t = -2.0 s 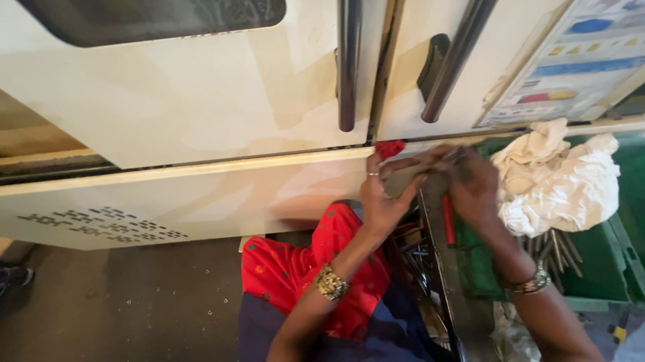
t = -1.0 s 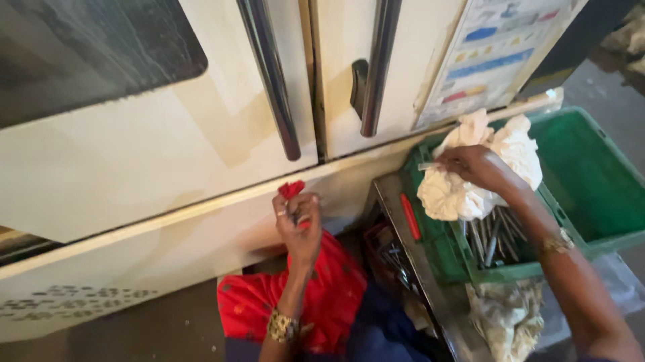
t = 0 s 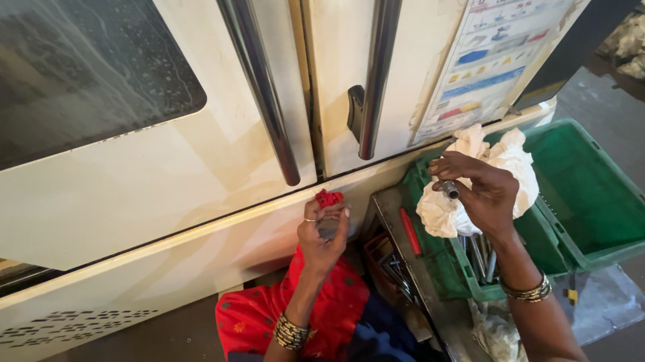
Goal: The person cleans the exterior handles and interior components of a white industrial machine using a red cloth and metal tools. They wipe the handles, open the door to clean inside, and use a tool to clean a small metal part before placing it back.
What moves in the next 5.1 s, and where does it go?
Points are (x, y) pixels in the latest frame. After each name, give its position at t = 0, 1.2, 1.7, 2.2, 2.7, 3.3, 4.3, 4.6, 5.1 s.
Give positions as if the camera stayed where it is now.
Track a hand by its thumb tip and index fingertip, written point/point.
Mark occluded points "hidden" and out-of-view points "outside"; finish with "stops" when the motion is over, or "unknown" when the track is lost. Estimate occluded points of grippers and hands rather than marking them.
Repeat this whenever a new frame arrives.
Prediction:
small metal tube: (448, 188) (409, 214) (383, 208) (379, 208) (371, 201) (361, 218) (292, 248) (276, 258) (276, 256)
red-handled deburring tool: (410, 232) (410, 232) (410, 232) (410, 232) (410, 232) hidden (377, 229) (341, 231) (347, 223)
small red cloth: (329, 198) (317, 197) (306, 200) (304, 199) (309, 201) (373, 207) (303, 233) (287, 244) (289, 245)
left hand: (345, 210)/(333, 203) (335, 209)/(322, 203) (328, 210)/(311, 206) (328, 211)/(311, 203) (333, 214)/(316, 204) (381, 247)/(375, 216) (298, 258)/(293, 236) (277, 270)/(276, 244) (278, 268)/(283, 243)
right hand: (443, 180)/(444, 174) (388, 211)/(396, 197) (373, 202)/(375, 193) (381, 197)/(376, 192) (376, 203)/(371, 189) (364, 230)/(364, 217) (384, 237)/(379, 218) (357, 232)/(319, 231) (354, 222)/(320, 227)

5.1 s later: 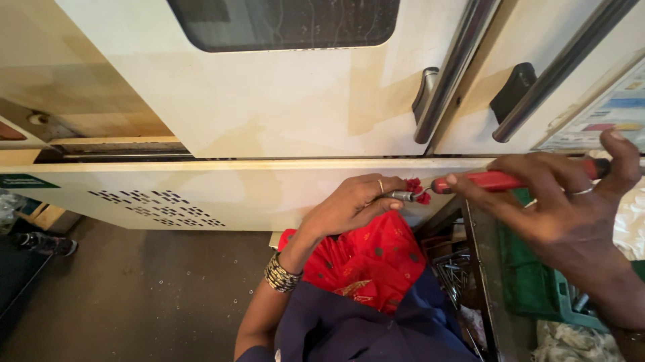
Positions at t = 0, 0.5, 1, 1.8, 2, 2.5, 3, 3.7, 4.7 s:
small metal tube: (399, 195) (394, 189) (379, 173) (412, 187) (403, 181) (397, 173) (385, 172) (373, 175) (370, 191)
red-handled deburring tool: (509, 180) (479, 189) (506, 206) (540, 183) (517, 177) (505, 169) (466, 173) (465, 168) (432, 184)
small red cloth: (416, 189) (409, 178) (392, 157) (431, 177) (425, 162) (419, 154) (398, 156) (389, 153) (383, 176)
left hand: (399, 205)/(409, 186) (398, 200)/(402, 179) (387, 184)/(384, 170) (409, 190)/(415, 179) (403, 185)/(412, 170) (399, 179)/(403, 162) (388, 181)/(387, 165) (379, 186)/(380, 165) (376, 200)/(372, 185)
right hand: (502, 186)/(465, 179) (490, 194)/(449, 179) (491, 215)/(462, 186) (536, 204)/(498, 176) (529, 190)/(478, 171) (486, 189)/(450, 173) (478, 185)/(431, 165) (480, 192)/(417, 173) (456, 197)/(410, 180)

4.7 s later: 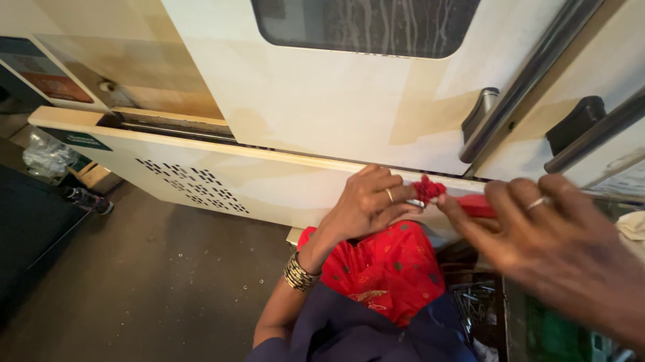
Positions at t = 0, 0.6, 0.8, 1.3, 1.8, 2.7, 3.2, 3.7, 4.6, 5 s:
small metal tube: (412, 202) (402, 201) (403, 202) (409, 193) (411, 194) (382, 195) (399, 198) (395, 198) (376, 197) (389, 192)
red-handled deburring tool: (481, 206) (517, 190) (510, 202) (498, 201) (475, 192) (501, 207) (507, 202) (489, 197) (490, 214) (462, 224)
small red cloth: (428, 189) (424, 189) (426, 190) (425, 180) (424, 183) (408, 182) (420, 191) (417, 190) (394, 188) (407, 183)
left hand: (416, 212)/(415, 196) (410, 213)/(407, 200) (411, 215)/(408, 200) (415, 204)/(417, 186) (415, 204)/(417, 187) (392, 204)/(395, 188) (401, 208)/(406, 194) (404, 209)/(413, 191) (384, 206)/(382, 191) (390, 199)/(393, 185)
right hand: (504, 224)/(457, 197) (538, 224)/(466, 190) (520, 223)/(458, 203) (492, 219)/(455, 197) (506, 210)/(447, 189) (508, 217)/(481, 194) (515, 233)/(474, 200) (475, 216)/(449, 196) (498, 229)/(464, 197) (471, 229)/(458, 207)

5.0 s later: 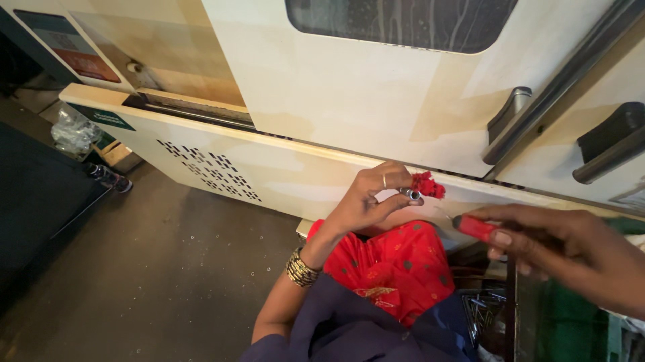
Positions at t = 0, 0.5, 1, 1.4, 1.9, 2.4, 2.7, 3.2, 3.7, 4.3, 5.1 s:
small metal tube: (408, 193) (418, 192) (422, 194) (413, 192) (405, 187) (394, 189) (400, 187) (403, 194) (400, 192) (380, 194) (386, 198)
red-handled deburring tool: (482, 230) (487, 222) (481, 219) (468, 194) (468, 229) (474, 207) (491, 190) (493, 171) (484, 179) (504, 175) (472, 192)
small red cloth: (427, 185) (430, 180) (434, 182) (429, 180) (424, 184) (414, 182) (420, 181) (421, 183) (414, 178) (406, 189) (409, 195)
left hand: (408, 200)/(412, 186) (418, 201)/(417, 185) (423, 201)/(421, 186) (421, 200)/(417, 185) (405, 195)/(408, 186) (399, 195)/(404, 182) (402, 194)/(414, 183) (406, 203)/(420, 187) (405, 199)/(410, 183) (385, 203)/(391, 189) (394, 209)/(405, 203)
right hand: (492, 236)/(478, 212) (479, 211)/(470, 205) (474, 205)/(467, 204) (479, 196)/(470, 188) (485, 245)/(451, 204) (490, 228)/(465, 182) (495, 226)/(449, 187) (481, 191)/(442, 185) (458, 205)/(428, 179) (496, 214)/(453, 185) (437, 219)/(411, 193)

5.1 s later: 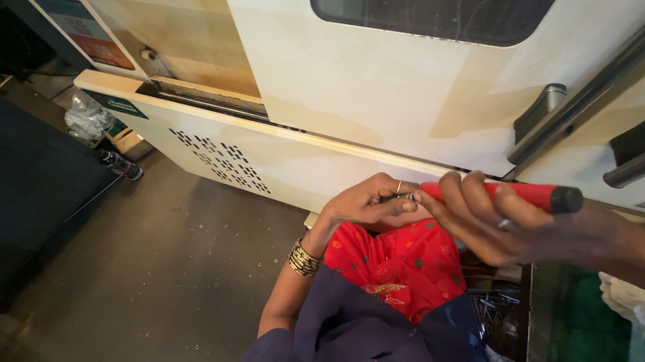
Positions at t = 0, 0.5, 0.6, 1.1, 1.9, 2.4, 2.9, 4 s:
small metal tube: (405, 197) (406, 206) (402, 200) (407, 211) (401, 194) (422, 182) (432, 187) (462, 204)
red-handled deburring tool: (499, 195) (506, 192) (506, 189) (494, 202) (508, 191) (515, 195) (523, 198) (551, 300)
small red cloth: (429, 195) (430, 199) (431, 200) (433, 203) (431, 193) (436, 168) (452, 176) (492, 192)
left hand: (413, 209)/(424, 203) (413, 213)/(426, 198) (413, 211)/(426, 198) (411, 214)/(422, 198) (410, 208)/(415, 198) (421, 188)/(426, 174) (437, 198)/(444, 185) (483, 207)/(486, 209)
right hand: (459, 222)/(434, 194) (478, 222)/(446, 191) (477, 223)/(445, 191) (493, 225)/(453, 204) (519, 209)/(461, 185) (516, 224)/(469, 186) (500, 205)/(473, 180) (546, 301)/(554, 293)

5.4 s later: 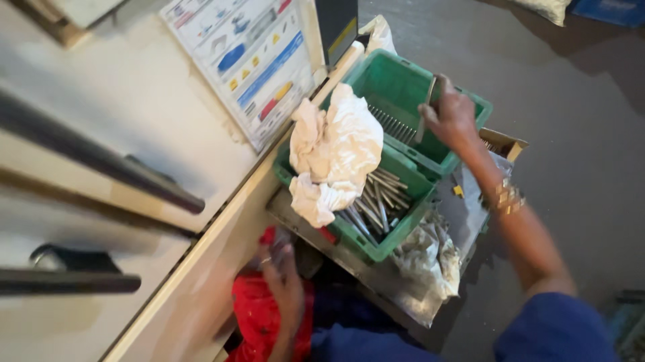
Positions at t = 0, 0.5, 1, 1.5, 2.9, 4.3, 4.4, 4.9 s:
small red cloth: (268, 236) (158, 222) outside hidden hidden hidden hidden hidden
white sliding machine door with window: (66, 216) (66, 216) outside outside hidden hidden hidden hidden
left hand: (286, 249)/(269, 235) (30, 267)/outside outside outside unknown
right hand: (419, 112)/(434, 88) (405, 142)/(410, 141) (378, 107)/(394, 87) (218, 229)/(205, 199) outside outside outside outside

